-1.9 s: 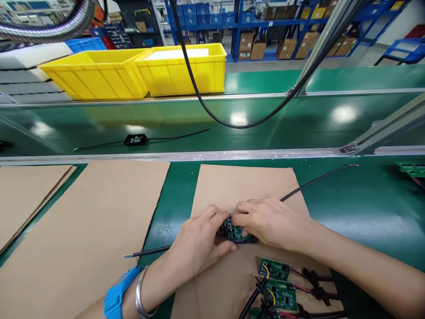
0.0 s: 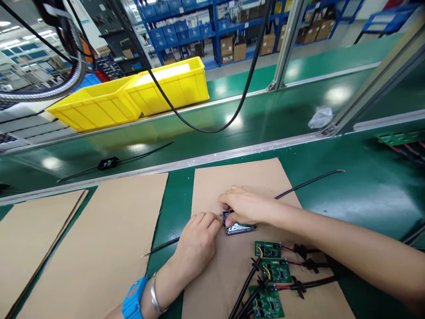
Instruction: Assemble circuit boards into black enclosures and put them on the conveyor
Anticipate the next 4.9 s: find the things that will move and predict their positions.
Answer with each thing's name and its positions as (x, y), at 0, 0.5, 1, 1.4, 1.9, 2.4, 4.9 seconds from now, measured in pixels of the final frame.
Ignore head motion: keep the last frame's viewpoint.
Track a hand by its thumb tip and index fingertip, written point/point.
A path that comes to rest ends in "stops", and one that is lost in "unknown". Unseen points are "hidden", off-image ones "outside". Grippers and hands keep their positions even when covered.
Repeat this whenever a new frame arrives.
black plastic enclosure: (238, 223) (240, 217) (240, 216) (239, 216) (243, 217) (239, 214) hidden
green circuit board with cables: (237, 223) (240, 216) (239, 215) (238, 216) (243, 216) (239, 213) hidden
left hand: (210, 226)/(223, 222) (236, 236)/(247, 225) (233, 234)/(245, 226) (230, 234)/(243, 225) (235, 237)/(246, 228) (238, 237)/(251, 212) outside
right hand: (227, 224)/(227, 210) (249, 233)/(241, 211) (264, 213)/(258, 205) (253, 210)/(262, 219) (256, 212)/(259, 218) (257, 210)/(256, 217) unknown

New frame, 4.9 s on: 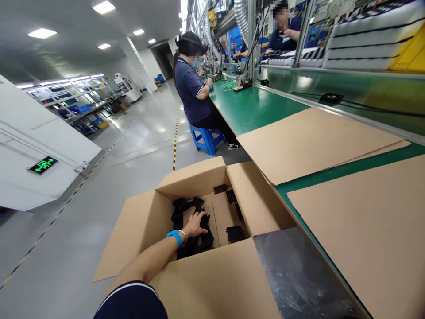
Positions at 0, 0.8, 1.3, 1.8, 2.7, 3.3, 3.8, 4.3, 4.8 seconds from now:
black plastic enclosure: hidden (204, 198) outside outside hidden hidden hidden hidden hidden
left hand: (206, 222)/(205, 215) (208, 200)/(209, 190) unknown

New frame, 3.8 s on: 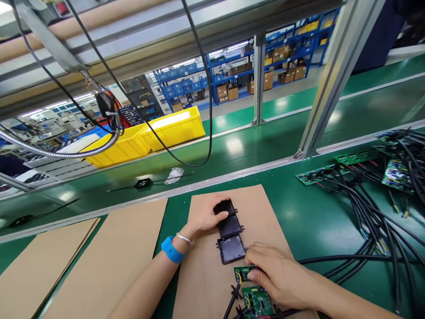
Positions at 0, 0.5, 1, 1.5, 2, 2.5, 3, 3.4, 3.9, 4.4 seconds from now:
green circuit board with cables: (244, 274) (224, 267) (213, 257) (219, 248) (217, 248) (219, 248) (225, 249) (223, 256) (225, 245) (226, 243)
black plastic enclosure: (232, 249) (232, 249) (232, 249) (226, 252) (223, 253) (223, 251) (227, 252) (226, 257) (227, 247) (229, 245)
left hand: (228, 212)/(230, 199) (234, 259)/(230, 261) (226, 268)/(224, 251) (226, 272)/(222, 242) (221, 272)/(222, 241) (217, 257)/(213, 264) (209, 261)/(216, 265) (209, 259)/(216, 259) (230, 278)/(237, 262) (227, 262)/(232, 264)
right hand: (254, 273)/(252, 274) (245, 250)/(233, 246) (236, 247)/(229, 245) (234, 246)/(232, 247) (232, 251)/(234, 253) (232, 250)/(235, 254) (230, 250)/(230, 253) (219, 246)/(221, 241) (238, 267)/(234, 242) (240, 261)/(230, 240)

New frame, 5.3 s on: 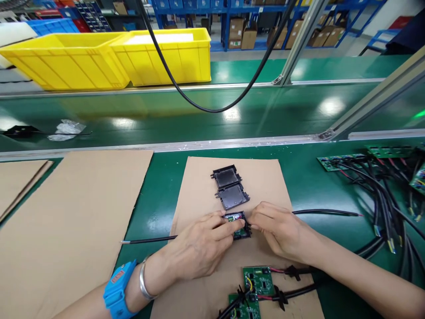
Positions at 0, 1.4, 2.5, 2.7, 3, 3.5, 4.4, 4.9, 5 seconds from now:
green circuit board with cables: (236, 224) (241, 219) (236, 159) (222, 116) (175, 127) stops
green circuit board with cables: (258, 282) (258, 282) (258, 282) (258, 282) (258, 282) (254, 273) (229, 227) (225, 232) (225, 232)
black plastic enclosure: (237, 225) (242, 220) (236, 160) (222, 116) (175, 128) stops
black plastic enclosure: (232, 196) (232, 196) (232, 196) (232, 196) (235, 197) (236, 237) (236, 237) (226, 238) (226, 238)
left hand: (225, 245)/(229, 244) (232, 257)/(250, 224) (206, 166)/(213, 151) (206, 128)/(207, 112) (241, 216)/(238, 183) (258, 302)/(251, 254) (222, 247)/(221, 221) (222, 250)/(222, 225) (222, 251)/(222, 226)
right hand: (262, 224)/(254, 234) (260, 224)/(251, 229) (264, 152)/(255, 149) (270, 120)/(260, 113) (273, 223)/(275, 227) (278, 270)/(280, 280) (239, 223)/(226, 221) (237, 228)/(236, 232) (238, 228)/(236, 233)

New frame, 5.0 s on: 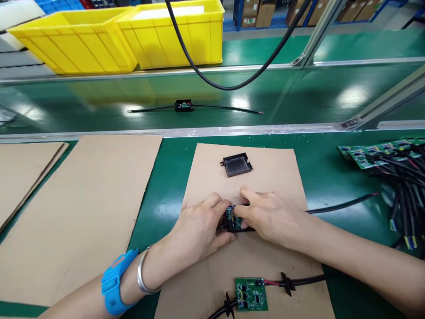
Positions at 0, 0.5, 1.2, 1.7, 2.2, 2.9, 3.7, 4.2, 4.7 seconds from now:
green circuit board with cables: (232, 218) (235, 218) (240, 219) (238, 223) (246, 223) (243, 219) (250, 217) (261, 219) (269, 224)
black plastic enclosure: (235, 222) (241, 221) (247, 222) (246, 227) (249, 228) (244, 220) (254, 218) (267, 220) (274, 227)
left hand: (230, 235)/(230, 212) (231, 238)/(231, 210) (212, 226)/(218, 230) (213, 218)/(216, 225) (239, 250)/(245, 237) (234, 237)/(238, 232) (231, 234)/(236, 233) (234, 237)/(242, 238) (232, 234)/(255, 215)
right hand: (247, 215)/(244, 220) (250, 217)/(243, 220) (249, 215)/(243, 220) (226, 218)/(229, 207) (246, 236)/(240, 211) (271, 225)/(265, 205) (265, 214)/(273, 225) (259, 216)/(267, 226) (264, 214)/(256, 214)

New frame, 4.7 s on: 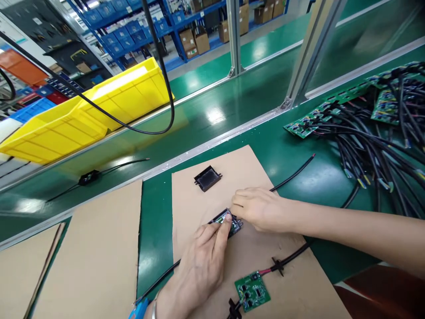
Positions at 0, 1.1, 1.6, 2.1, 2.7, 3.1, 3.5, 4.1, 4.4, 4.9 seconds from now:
green circuit board with cables: (227, 224) (171, 136) (133, 163) stops
green circuit board with cables: (252, 292) (252, 292) (252, 293) (224, 250) (218, 225) (220, 228) (223, 230) (224, 233) stops
black plastic enclosure: (227, 225) (171, 137) (133, 164) stops
black plastic enclosure: (208, 179) (208, 179) (210, 181) (220, 227) (220, 230) (223, 232) stops
left hand: (220, 244)/(231, 218) (173, 152)/(167, 135) (214, 193)/(203, 173) (228, 254)/(225, 263) (220, 243)/(212, 211) (220, 246)/(216, 219) (219, 248)/(216, 225) (205, 238)/(209, 243) (201, 246)/(210, 248) (203, 242)/(210, 248)
right hand: (241, 213)/(237, 216) (236, 111)/(227, 106) (266, 291)/(262, 279) (246, 238)/(240, 233) (226, 221)/(219, 220) (229, 225)/(223, 227) (228, 224)/(226, 226) (226, 226)/(225, 230) (225, 225)/(224, 231) (217, 236)/(216, 223)

